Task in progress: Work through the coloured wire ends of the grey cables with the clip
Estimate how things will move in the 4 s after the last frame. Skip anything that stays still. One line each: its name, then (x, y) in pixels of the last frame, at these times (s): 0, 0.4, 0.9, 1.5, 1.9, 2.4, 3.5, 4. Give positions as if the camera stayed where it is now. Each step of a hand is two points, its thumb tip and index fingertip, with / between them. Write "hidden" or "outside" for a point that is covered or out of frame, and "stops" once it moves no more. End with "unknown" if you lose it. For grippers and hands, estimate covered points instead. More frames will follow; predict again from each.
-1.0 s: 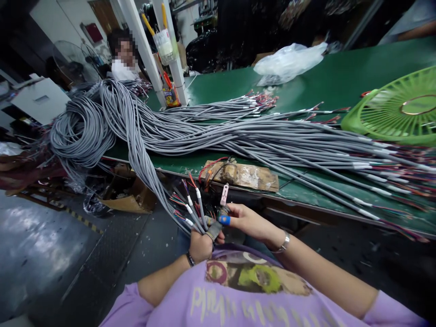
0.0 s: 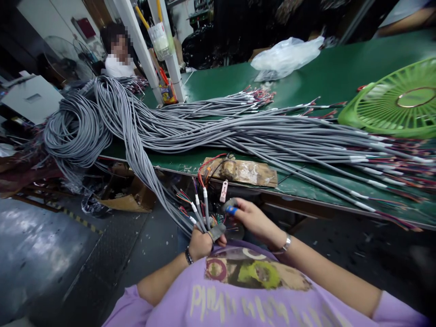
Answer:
bunch of grey cables with coloured wire ends: (201, 221) (201, 217) (201, 219) (199, 203) (199, 204) (200, 206) (203, 213) (193, 217)
left hand: (224, 224)/(222, 238) (223, 221)/(222, 232) (224, 222)/(221, 233) (222, 204)/(219, 211) (223, 206)/(221, 213) (223, 207)/(221, 214) (225, 215)/(227, 228) (214, 213)/(217, 221)
right hand: (226, 207)/(229, 210) (224, 211)/(223, 214) (226, 203)/(232, 206) (231, 183)/(223, 198) (232, 182)/(220, 194) (232, 180)/(220, 188) (228, 214)/(229, 218) (216, 211)/(218, 213)

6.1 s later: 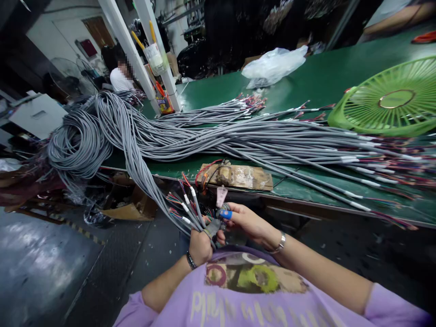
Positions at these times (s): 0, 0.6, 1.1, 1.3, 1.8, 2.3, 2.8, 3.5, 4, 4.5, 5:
bunch of grey cables with coloured wire ends: (196, 221) (196, 221) (198, 215) (198, 214) (196, 218) (196, 216) (196, 218) (197, 224) (191, 222) (201, 211) (197, 216)
left hand: (219, 218)/(219, 228) (219, 222)/(221, 230) (221, 213)/(223, 222) (220, 210)/(222, 222) (221, 215)/(221, 223) (220, 212)/(221, 220) (220, 211)/(221, 222) (222, 221)/(222, 233) (214, 216)/(217, 227) (223, 209)/(226, 220) (221, 213)/(222, 223)
right hand: (221, 214)/(225, 218) (218, 214)/(220, 217) (225, 188)/(218, 197) (226, 187)/(214, 196) (228, 186)/(217, 196) (226, 191)/(215, 198) (224, 192)/(213, 202) (217, 218)/(215, 221) (226, 200)/(227, 207) (225, 189)/(221, 202) (229, 186)/(222, 197)

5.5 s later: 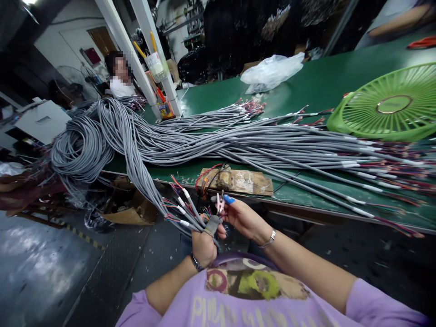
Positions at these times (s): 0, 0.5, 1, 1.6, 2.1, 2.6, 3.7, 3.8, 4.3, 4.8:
bunch of grey cables with coloured wire ends: (193, 221) (196, 221) (196, 224) (198, 229) (194, 226) (199, 228) (197, 220) (197, 220) (210, 232) (197, 226)
left hand: (216, 215)/(218, 224) (218, 214)/(221, 227) (217, 218)/(219, 230) (220, 228)/(219, 238) (215, 223)/(217, 236) (221, 228)/(222, 241) (218, 215)/(220, 227) (218, 217)/(220, 229) (231, 237)/(228, 251) (219, 223)/(222, 237)
right hand: (225, 197)/(221, 205) (227, 190)/(215, 202) (228, 191)/(217, 201) (217, 222)/(215, 227) (226, 214)/(228, 222) (218, 224)/(221, 228) unknown

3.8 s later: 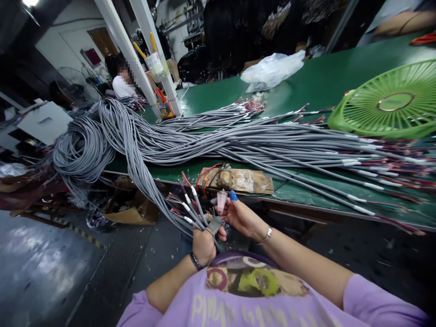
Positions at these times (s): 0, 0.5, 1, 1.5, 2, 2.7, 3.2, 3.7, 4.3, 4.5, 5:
bunch of grey cables with coloured wire ends: (198, 219) (211, 231) (198, 224) (197, 227) (192, 225) (200, 218) (195, 220) (196, 220) (195, 230) (202, 236) (209, 251)
left hand: (218, 215)/(221, 228) (232, 236)/(229, 249) (220, 222)/(223, 236) (218, 225)/(223, 238) (216, 221)/(217, 229) (222, 216)/(224, 228) (218, 214)/(220, 224) (218, 214)/(221, 224) (214, 226)/(220, 231) (224, 237)/(227, 249) (228, 253)/(233, 259)

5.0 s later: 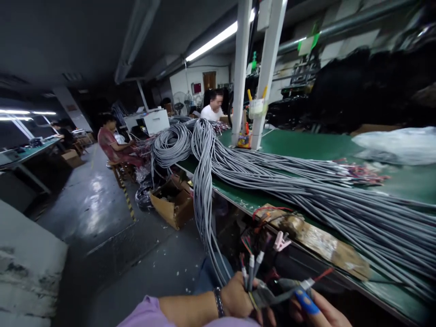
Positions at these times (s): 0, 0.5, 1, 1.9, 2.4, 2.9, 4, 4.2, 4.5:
bunch of grey cables with coloured wire ends: (248, 277) (231, 247) (244, 250) (246, 256) (237, 248) (239, 248) (243, 248) (246, 251) (247, 254)
left hand: (274, 292)/(273, 309) (254, 254)/(260, 266) (278, 269)/(277, 270) (276, 272)/(268, 285) (266, 260)/(257, 270) (269, 263)/(261, 274) (272, 269)/(261, 275) (275, 275)/(263, 281) (278, 280)/(262, 286)

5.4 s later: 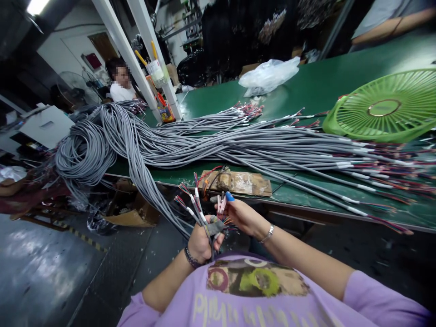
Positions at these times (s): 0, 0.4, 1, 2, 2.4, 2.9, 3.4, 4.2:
bunch of grey cables with coloured wire ends: (200, 216) (204, 217) (198, 221) (198, 221) (197, 224) stops

